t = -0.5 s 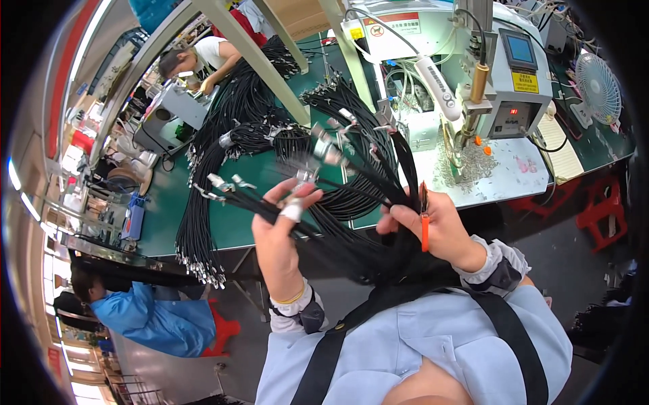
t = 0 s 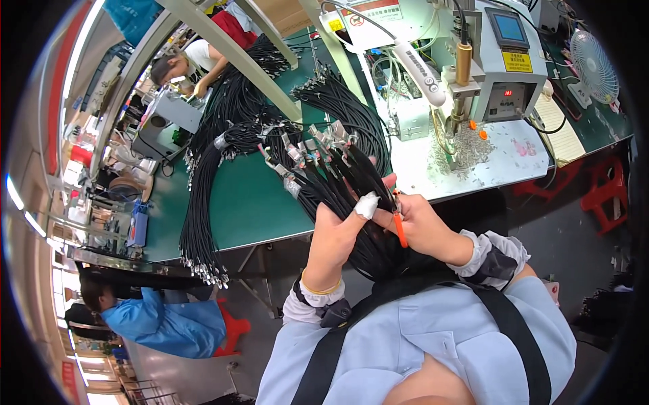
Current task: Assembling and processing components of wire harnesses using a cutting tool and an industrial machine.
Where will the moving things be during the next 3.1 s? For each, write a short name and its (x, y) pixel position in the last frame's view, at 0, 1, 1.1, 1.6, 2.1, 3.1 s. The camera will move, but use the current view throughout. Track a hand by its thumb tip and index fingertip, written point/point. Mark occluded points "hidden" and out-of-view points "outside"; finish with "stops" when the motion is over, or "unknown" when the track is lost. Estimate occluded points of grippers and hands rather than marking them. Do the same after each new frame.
bundle of black cables with metal connectors: (350, 208) (349, 206) (361, 200) (367, 201) (363, 218) (427, 216)
orange-handled scissors: (399, 221) (434, 216) (412, 218) (428, 225) (464, 229) (499, 220)
left hand: (369, 194)/(375, 175) (361, 179)/(354, 168) (382, 181)/(376, 170) (394, 193)/(381, 182) (380, 197)/(374, 186) (441, 214)/(440, 205)
right hand: (374, 212)/(377, 221) (408, 204)/(399, 198) (402, 213)/(397, 208) (416, 220)/(413, 211) (436, 219)/(440, 214) (464, 212)/(463, 173)

